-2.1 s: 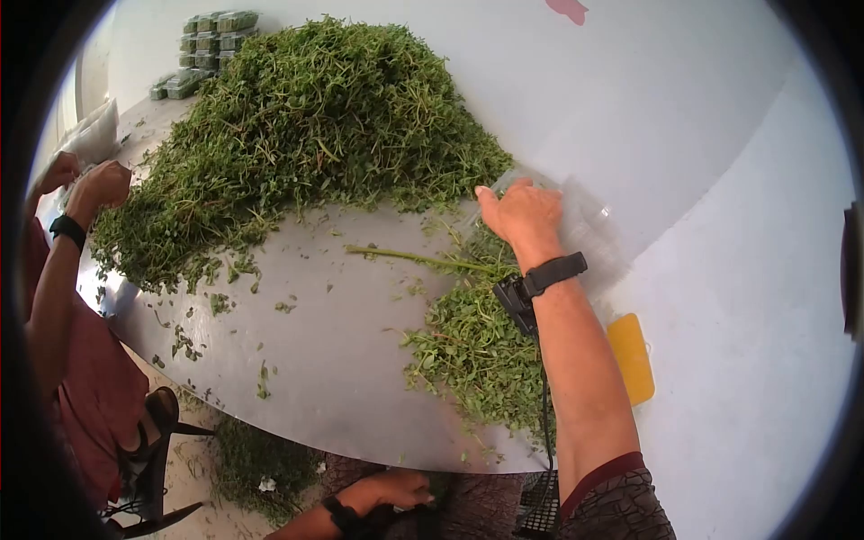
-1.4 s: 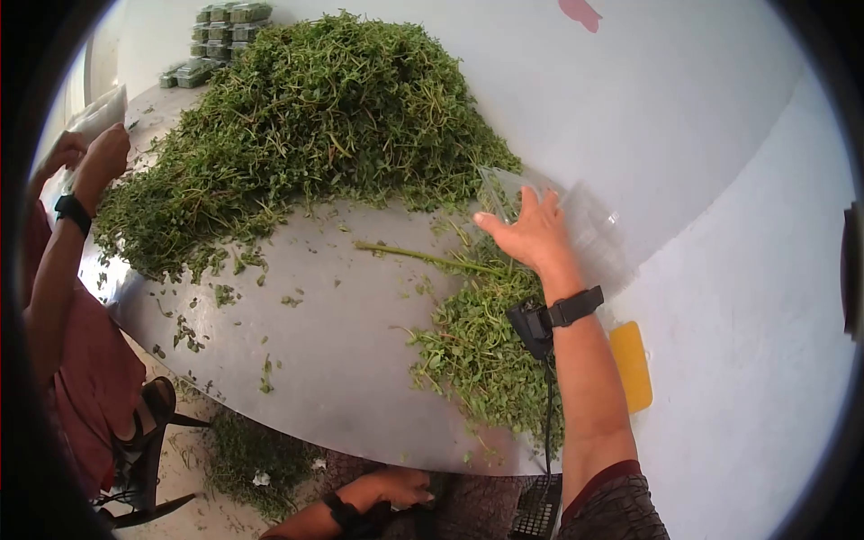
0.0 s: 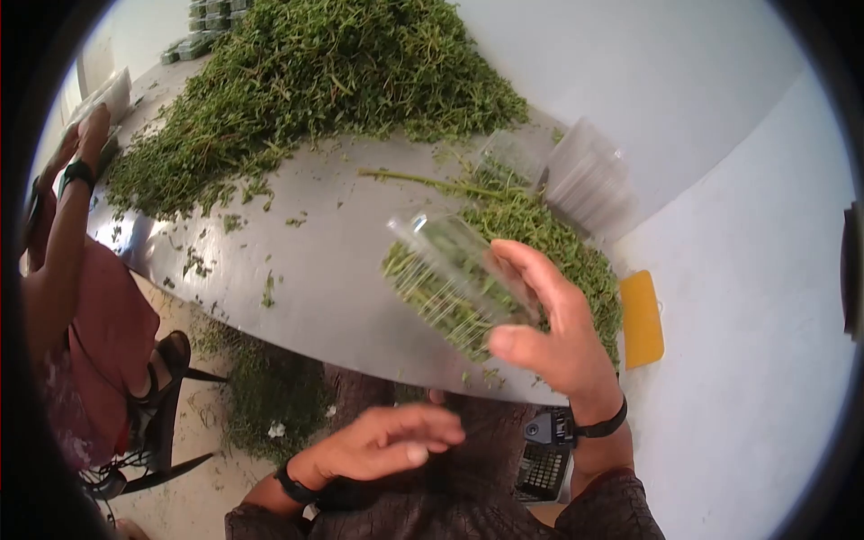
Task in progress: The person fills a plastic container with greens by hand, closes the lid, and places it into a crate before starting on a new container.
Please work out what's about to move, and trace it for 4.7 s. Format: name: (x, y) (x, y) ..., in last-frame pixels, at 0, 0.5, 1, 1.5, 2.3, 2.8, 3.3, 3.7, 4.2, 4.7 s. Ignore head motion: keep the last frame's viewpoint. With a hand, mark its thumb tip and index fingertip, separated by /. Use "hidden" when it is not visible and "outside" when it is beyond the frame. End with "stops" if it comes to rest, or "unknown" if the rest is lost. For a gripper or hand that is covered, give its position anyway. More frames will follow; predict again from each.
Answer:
clear clamshell container filled with greens: (459, 283) (397, 362) (466, 374) (646, 358) (589, 434) (528, 470) (509, 470) hidden hidden hidden
left hand: (424, 453)/(450, 420) (394, 415)/(346, 321) (430, 434)/(381, 332) (510, 379)/(480, 302) (452, 324)/(464, 296) (452, 329)/(458, 302) (470, 341)/(465, 308) (475, 357)/(473, 329) (480, 457)/(475, 443) (440, 403)/(441, 399)
right hand: (493, 335)/(501, 248) (428, 452)/(466, 339) (539, 434)/(527, 359) (679, 399)/(672, 382) (594, 450)/(586, 450) (532, 477)/(524, 480) (510, 472)/(511, 476) (595, 440)/(587, 440) (670, 375)/(661, 372) (543, 188)/(565, 182)

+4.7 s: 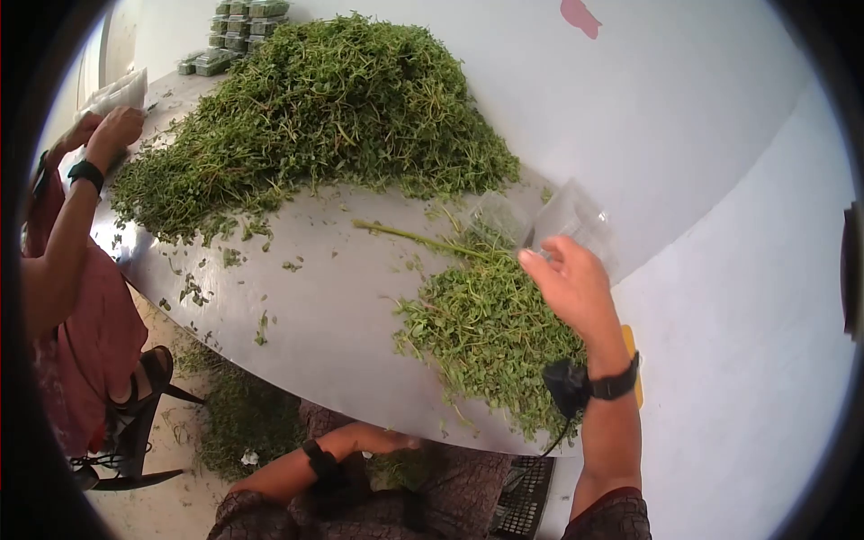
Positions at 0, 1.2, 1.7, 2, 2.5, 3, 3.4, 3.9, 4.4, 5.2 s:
clear clamshell container filled with greens: (495, 223) (453, 211) (453, 212) (454, 195) (429, 248) (419, 411) (408, 454) (423, 468) (469, 473) (592, 490)
left hand: (416, 448)/(418, 444) (411, 430)/(417, 421) (407, 432)/(413, 420) (404, 434)/(411, 420) (413, 453)/(424, 441) (370, 504)/(347, 404) (405, 494)/(346, 398) (405, 516)/(362, 411) (473, 525)/(433, 417) (479, 400)/(495, 370)
right hand: (525, 256)/(547, 249) (435, 220)/(473, 178) (440, 219)/(475, 185) (448, 195)/(476, 175) (460, 273)/(464, 207) (420, 475)/(459, 362) (428, 520)/(480, 424) (499, 509)/(488, 450) (509, 507)/(498, 456) (594, 511)/(590, 509)

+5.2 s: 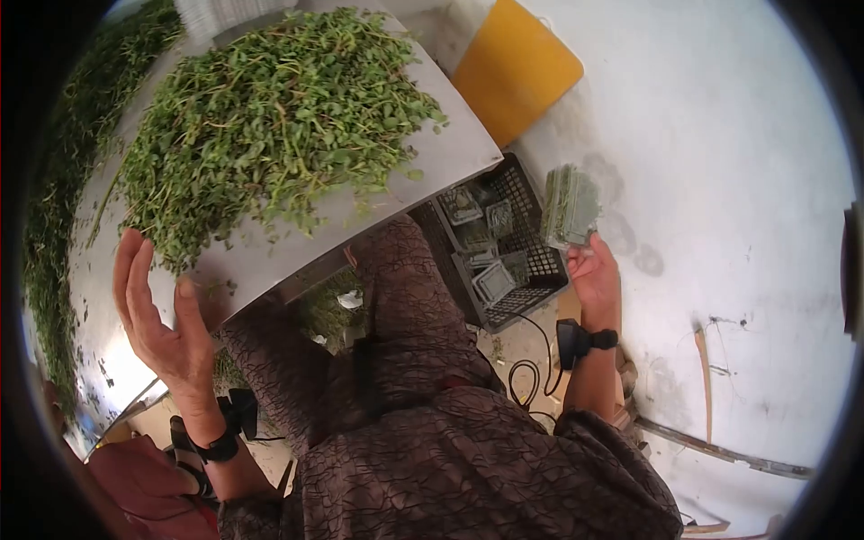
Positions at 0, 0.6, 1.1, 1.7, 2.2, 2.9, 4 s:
clear clamshell container filled with greens: (570, 207) (518, 265) (507, 268) (510, 254) stops
left hand: (171, 275)/(143, 236) (185, 283)/(165, 240) (213, 289)/(183, 252) (199, 290)/(159, 255) (151, 310)/(117, 283) (133, 321)/(110, 309) (132, 324)/(112, 314)
right hand: (593, 236)/(585, 233) (527, 271)/(522, 275) (512, 280)/(522, 285) (556, 240)/(550, 240) (596, 144)/(581, 144) unknown

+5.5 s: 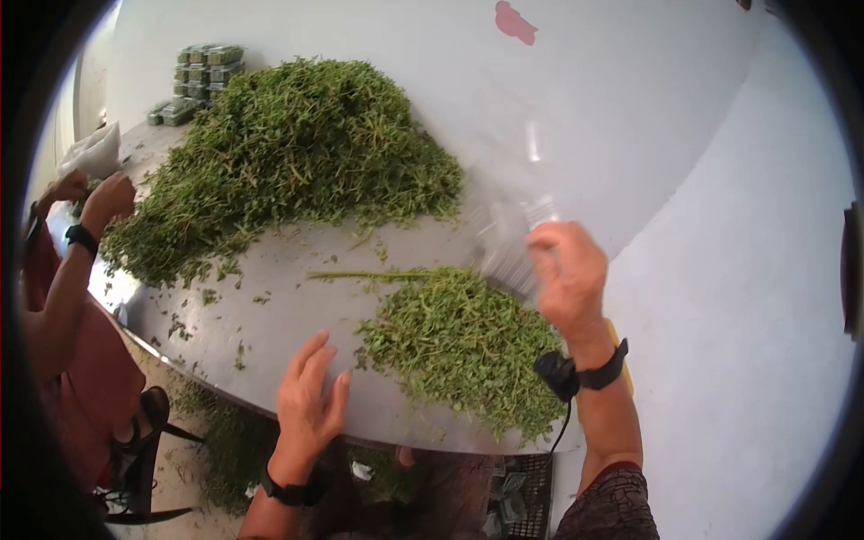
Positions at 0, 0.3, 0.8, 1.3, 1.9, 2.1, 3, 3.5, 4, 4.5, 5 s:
open clear clamshell container: (510, 196) (340, 332) (309, 361) (309, 375) (316, 313) stops
long thick green stem: (374, 274) (374, 274) (374, 274) (374, 274) (374, 274) (374, 274) (412, 309) (396, 307) (449, 219) (435, 403) hidden
left hand: (339, 378)/(331, 352) (306, 391)/(253, 339) (309, 428)/(317, 413) (310, 446)/(317, 434) (308, 421)/(304, 388) (305, 413)/(295, 376) (294, 376)/(287, 352) (289, 379)/(285, 353) (286, 380)/(286, 354) (295, 374)/(293, 343) (296, 368)/(300, 332)
right hand: (538, 251)/(538, 244) (399, 377)/(386, 374) (397, 409)/(374, 404) (416, 435)/(409, 410) (418, 436)/(414, 421) (435, 427)/(434, 405) (467, 320)/(459, 313) (434, 301)/(421, 292) (450, 263)/(443, 266) (450, 431)/(434, 432) (400, 499)/(400, 492)

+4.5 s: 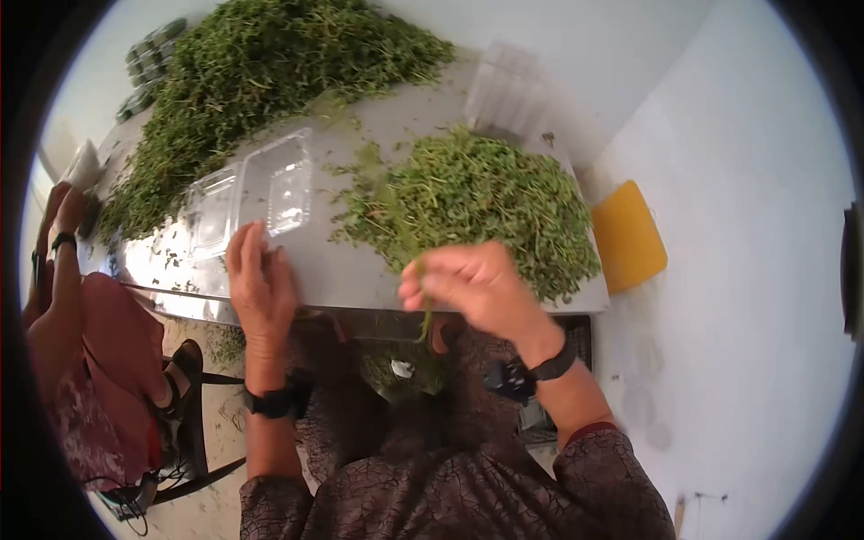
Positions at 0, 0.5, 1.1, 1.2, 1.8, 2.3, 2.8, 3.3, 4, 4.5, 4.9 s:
leafy green sprig: hidden hidden hidden hidden hidden hidden hidden (437, 185) (468, 203) (448, 217) (346, 191)
left hand: (270, 257)/(258, 223) (269, 250)/(263, 210) (281, 233)/(274, 193) (285, 233)/(279, 197) (279, 243)/(274, 218) (278, 249)/(275, 221) (279, 249)/(275, 223) (281, 250)/(278, 214) (375, 258)/(353, 202) (445, 253)/(429, 201) (328, 205)/(338, 183)
right hand: (424, 277)/(408, 282) (409, 383)/(409, 375) (571, 279)/(588, 256) (561, 275)/(576, 251) (417, 214)/(412, 191) (412, 196)/(410, 174) (431, 164)/(432, 159) (435, 189)/(435, 177) (469, 194)/(463, 188) (441, 226)/(435, 228) (449, 222)/(433, 216)

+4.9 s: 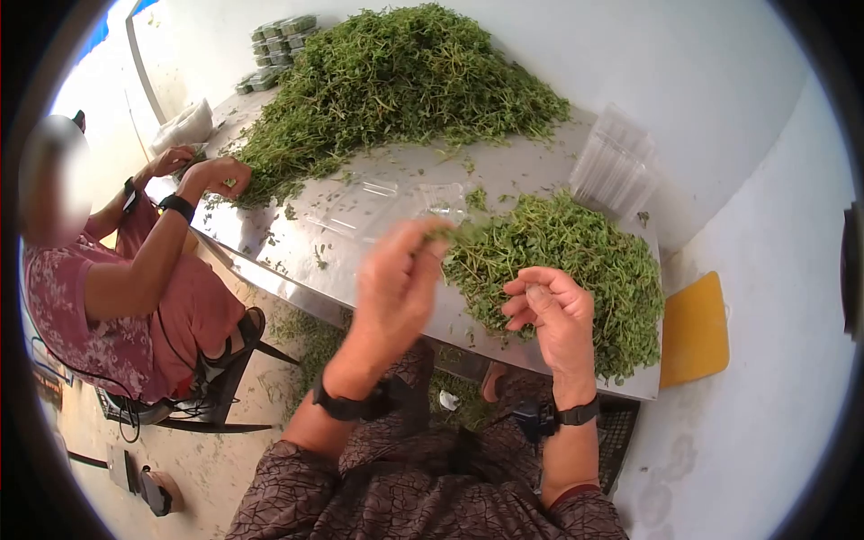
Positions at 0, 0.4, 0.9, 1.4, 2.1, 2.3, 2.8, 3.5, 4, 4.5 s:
open clear clamshell container: (389, 212) (389, 212) (392, 213) (367, 220) stops
leafy green sprig: (450, 235) (414, 205) (394, 223) stops
green sprig with brownish stem: hidden hidden hidden hidden hidden hidden hidden hidden (534, 228) (420, 232)
left hand: (432, 244)/(445, 227) (420, 202)/(404, 179) (401, 267)/(416, 241) (386, 267)/(409, 238) (388, 271)/(407, 250) (391, 273)/(410, 253) (394, 274)/(413, 255) (395, 274)/(409, 258) (395, 282)/(409, 263) (394, 283)/(407, 257)
right hand: (532, 285)/(520, 275) (519, 297)/(506, 291) (516, 303)/(505, 297) (514, 300)/(507, 287) (500, 252)/(502, 252) (538, 241)/(534, 242) (520, 267)/(527, 266) (517, 287)/(520, 265) (529, 240)/(528, 231) (476, 221)/(478, 212)

